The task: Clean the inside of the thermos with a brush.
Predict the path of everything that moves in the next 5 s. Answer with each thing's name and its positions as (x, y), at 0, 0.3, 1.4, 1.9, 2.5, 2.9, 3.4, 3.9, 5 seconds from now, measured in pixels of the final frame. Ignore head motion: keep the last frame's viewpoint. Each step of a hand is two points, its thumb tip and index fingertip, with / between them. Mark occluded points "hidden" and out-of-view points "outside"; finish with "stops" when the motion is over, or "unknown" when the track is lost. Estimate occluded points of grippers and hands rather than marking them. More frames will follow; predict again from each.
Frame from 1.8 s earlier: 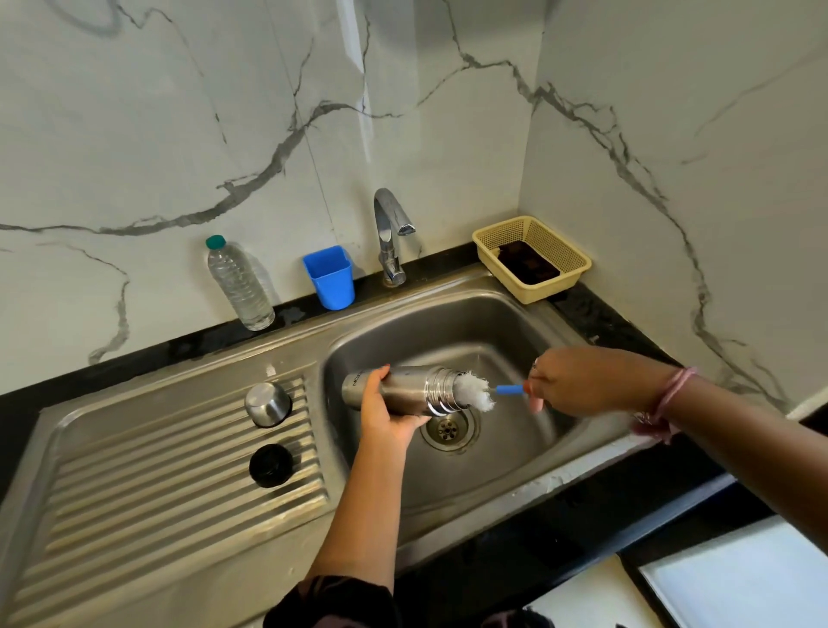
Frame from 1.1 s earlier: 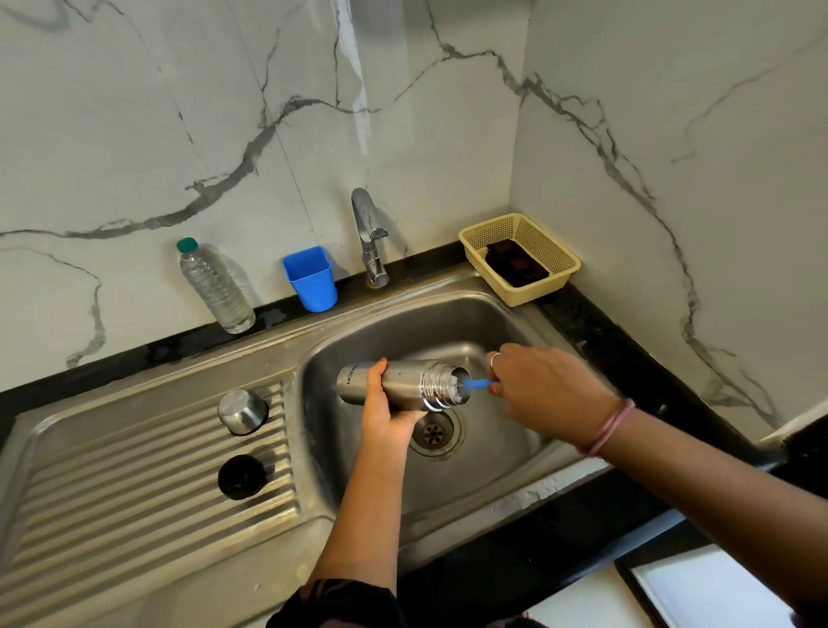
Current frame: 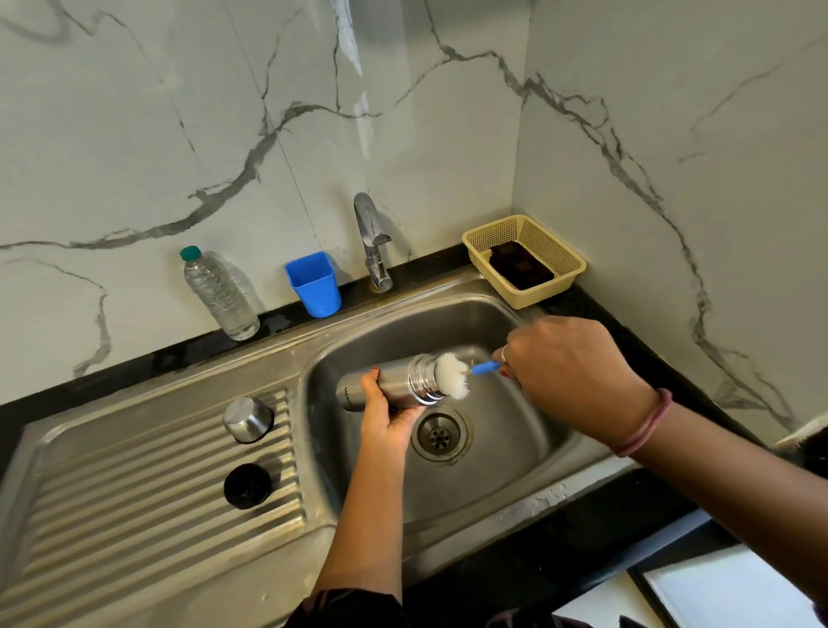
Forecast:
stainless steel thermos: (391, 385) (400, 385) (400, 383) (405, 384) (408, 379) (406, 376) (408, 376) (411, 381) (407, 391)
left hand: (388, 362)/(399, 374) (392, 365)/(402, 375) (397, 359)/(405, 374) (403, 361)/(409, 375) (404, 357)/(406, 372) (401, 356)/(406, 370) (403, 355)/(408, 367) (407, 359)/(410, 373) (412, 368)/(406, 386)
right hand: (499, 350)/(499, 355) (480, 365)/(490, 364) (495, 351)/(513, 362) (498, 353)/(502, 359) (488, 367)/(511, 376) (512, 366)/(516, 375) (486, 355)/(500, 363) (490, 356)/(487, 358) (493, 372)/(487, 369)

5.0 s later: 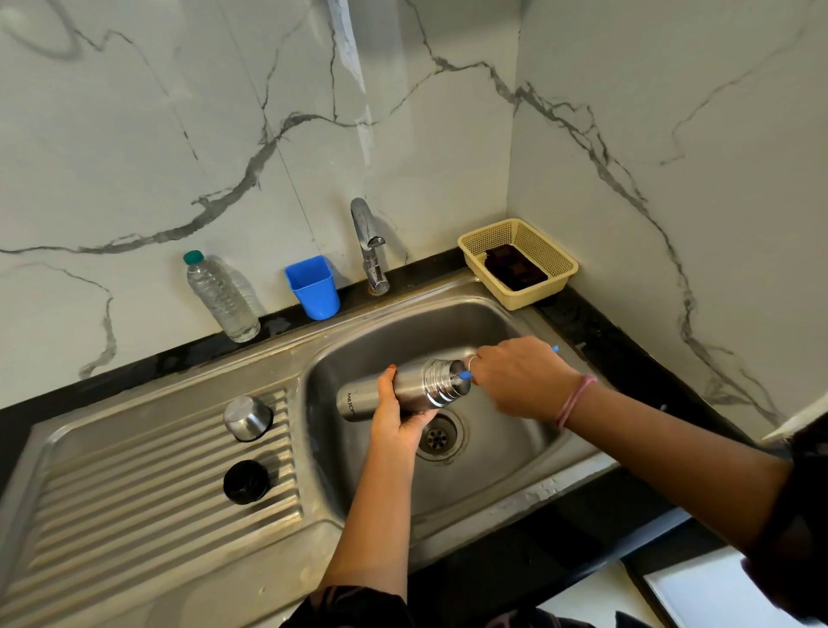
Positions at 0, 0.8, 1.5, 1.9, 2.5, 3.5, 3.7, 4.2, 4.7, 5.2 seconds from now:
blue and white bottle brush: (464, 375) (490, 391) (505, 388) (511, 382) (523, 370) (525, 360) (527, 360) (556, 340) (549, 322) (545, 340)
left hand: (406, 366)/(402, 385) (396, 367)/(394, 386) (416, 360)/(410, 386) (415, 359)/(412, 384) (408, 365)/(413, 383) (404, 358)/(408, 379) (400, 353)/(406, 374) (390, 357)/(395, 373) (400, 370)/(403, 388) (408, 383)/(383, 395)
right hand: (482, 369)/(477, 367) (504, 385)/(530, 394) (521, 383)/(537, 387) (528, 376)/(542, 380) (543, 359)/(562, 360) (544, 353)/(560, 353) (546, 352)/(559, 351) (580, 324)/(587, 328) (580, 316)/(585, 323) (581, 353)/(580, 347)

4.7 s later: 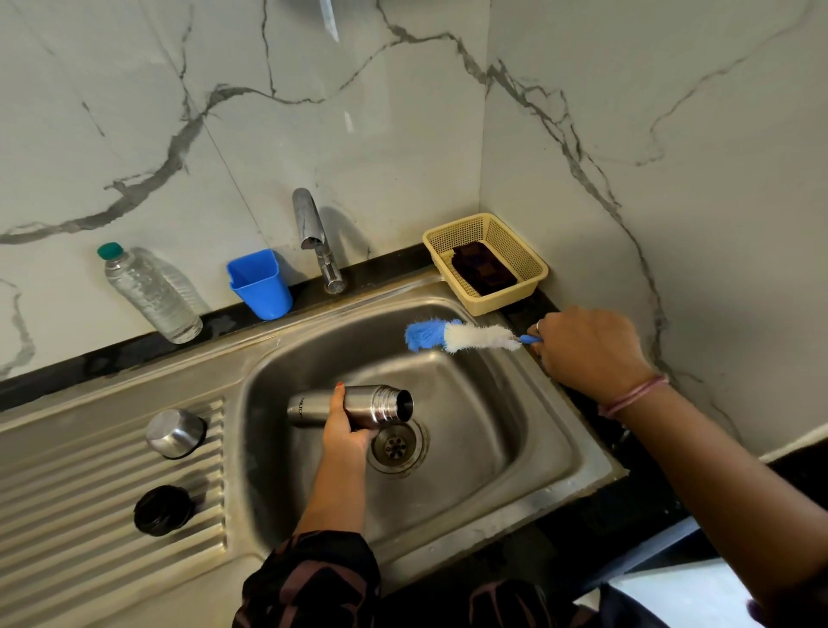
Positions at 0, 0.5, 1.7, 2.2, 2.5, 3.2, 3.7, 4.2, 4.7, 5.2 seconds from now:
stainless steel thermos: (351, 407) (341, 415) (312, 394) (320, 359) (337, 328) (351, 308) (354, 307) (352, 306) (351, 307) (352, 316)
blue and white bottle brush: (506, 339) (502, 358) (469, 368) (455, 352) (455, 338) (449, 337) (446, 341) stops
left hand: (349, 382)/(355, 398) (355, 398)/(330, 407) (342, 406)/(282, 363) (350, 369)/(310, 327) (362, 337)/(326, 297) (372, 316)/(347, 273) (374, 320)/(347, 267) (373, 318)/(342, 266) (370, 318)/(340, 273) (372, 333)/(342, 283)
right hand: (539, 336)/(545, 342) (540, 375)/(540, 368) (486, 394)/(494, 395) (471, 377)/(469, 383) (467, 361)/(463, 371) (462, 358)/(458, 367) (459, 361)/(455, 371) stops

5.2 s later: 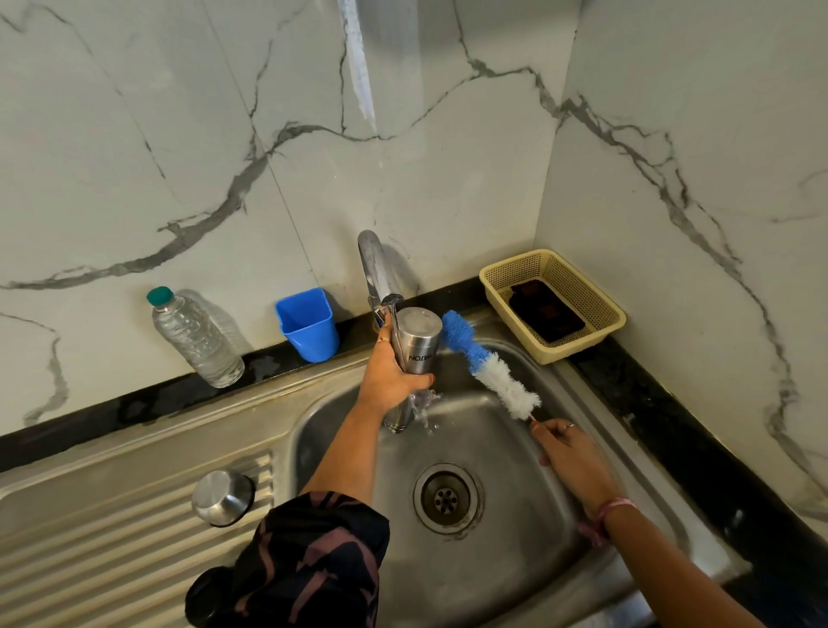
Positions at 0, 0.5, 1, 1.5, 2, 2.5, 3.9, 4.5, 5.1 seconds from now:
stainless steel thermos: (411, 365) (407, 408) (404, 414) (395, 423) (398, 421) (398, 418) (404, 416) (416, 414) (428, 410)
blue and white bottle brush: (519, 399) (528, 384) (517, 379) (523, 366) (525, 359) (522, 350) (503, 349) (485, 392) (470, 409)
left hand: (435, 384)/(400, 327) (434, 419)/(387, 371) (430, 422)/(385, 380) (425, 428)/(378, 383) (428, 425)/(382, 379) (426, 424)/(382, 377) (433, 422)/(392, 374) (426, 392)/(396, 374) (409, 380)/(400, 372)
right hand: (538, 425)/(532, 436) (559, 406)/(549, 411) (559, 388)/(540, 371) (565, 376)/(543, 357) (571, 367)/(549, 350) (570, 357)/(545, 346) (544, 357)/(525, 343) (526, 420)/(506, 408) (503, 445)/(488, 424)

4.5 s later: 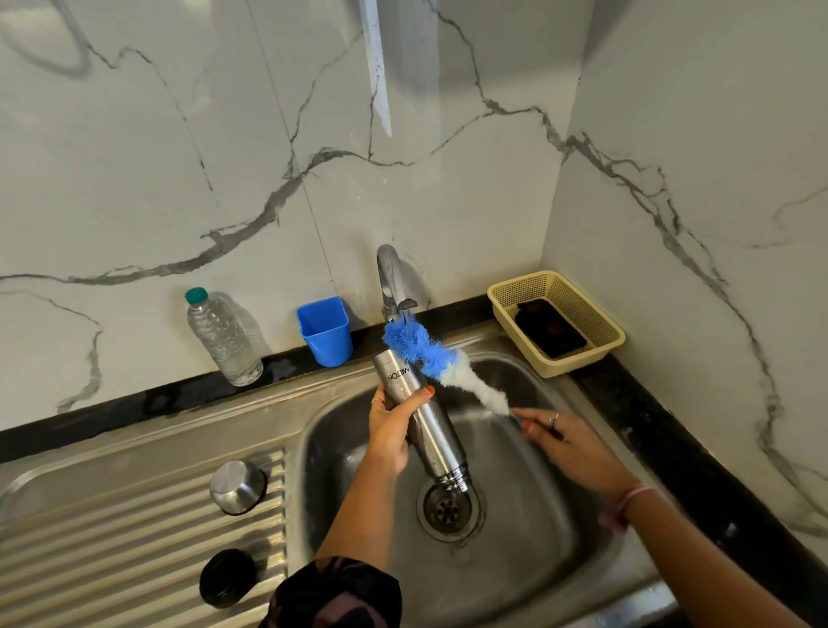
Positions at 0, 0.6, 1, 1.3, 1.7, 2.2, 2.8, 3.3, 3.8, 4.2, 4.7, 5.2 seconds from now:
stainless steel thermos: (423, 417) (435, 414) (423, 399) (396, 394) (388, 396) (407, 403) (439, 419) (445, 428) (415, 398) (413, 397) (417, 395) (436, 417)
blue and white bottle brush: (489, 398) (474, 413) (480, 416) (495, 433) (501, 434) (476, 426) (474, 406) (479, 409) (493, 432) (484, 427) (475, 437) (482, 424)
left hand: (434, 395)/(405, 379) (418, 383)/(409, 377) (407, 382)/(391, 380) (391, 384)/(369, 389) (381, 387)/(359, 403) (396, 389)/(381, 391) (411, 386)/(424, 388) (416, 390)/(429, 394) (401, 381)/(394, 383) (406, 384)/(392, 389) (403, 385)/(391, 396) (412, 394)/(414, 400)
right hand: (527, 425)/(508, 413) (505, 449)/(491, 428) (512, 451)/(496, 436) (524, 470)/(510, 470) (531, 470)/(518, 471) (514, 454)/(497, 440) (507, 431)/(490, 415) (514, 432)/(496, 415) (522, 469)/(509, 455) (509, 464)/(496, 461) (494, 470)/(490, 476) (512, 458)/(508, 467)

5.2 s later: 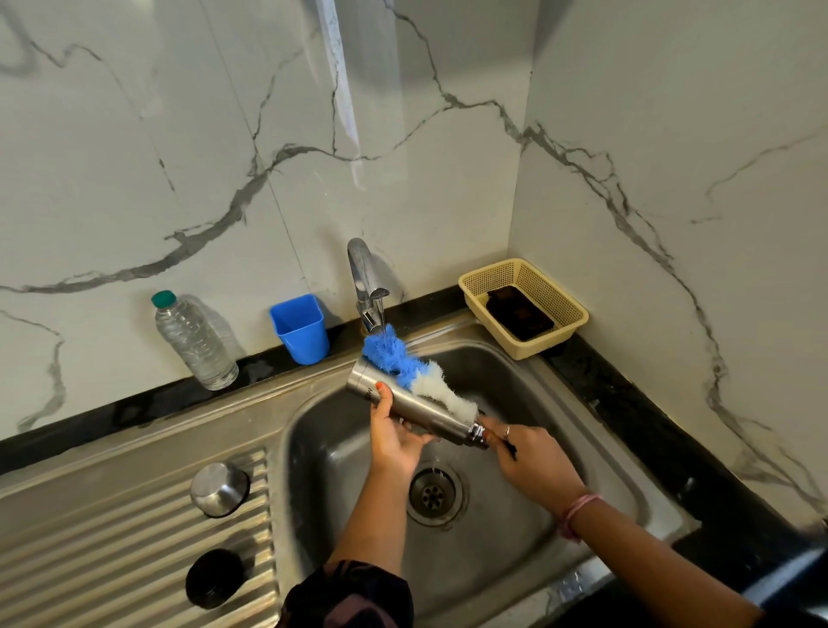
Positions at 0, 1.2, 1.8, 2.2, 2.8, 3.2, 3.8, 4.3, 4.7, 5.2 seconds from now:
stainless steel thermos: (415, 404) (429, 413) (426, 403) (390, 386) (410, 402) (402, 399) (425, 410) (395, 394) (400, 391) (387, 377)
blue and white bottle brush: (459, 407) (464, 396) (464, 393) (511, 431) (471, 400) (485, 404) (488, 404) (499, 430) (463, 397) (471, 406)
left hand: (391, 383)/(393, 390) (400, 376)/(414, 380) (392, 373)/(407, 378) (364, 373)/(378, 377) (375, 383)/(395, 384) (371, 370)/(388, 375) (389, 377)/(411, 382) (373, 365)/(380, 380) (383, 373)/(377, 378) (376, 365)/(366, 367)
right hand: (489, 436)/(486, 445) (492, 410)/(478, 402) (492, 409)/(477, 403) (539, 445)/(522, 445) (492, 412)/(480, 412) (508, 416)/(493, 415) (512, 421)/(498, 416) (520, 451)/(507, 448) (484, 416)/(475, 421) (492, 428)/(481, 428)

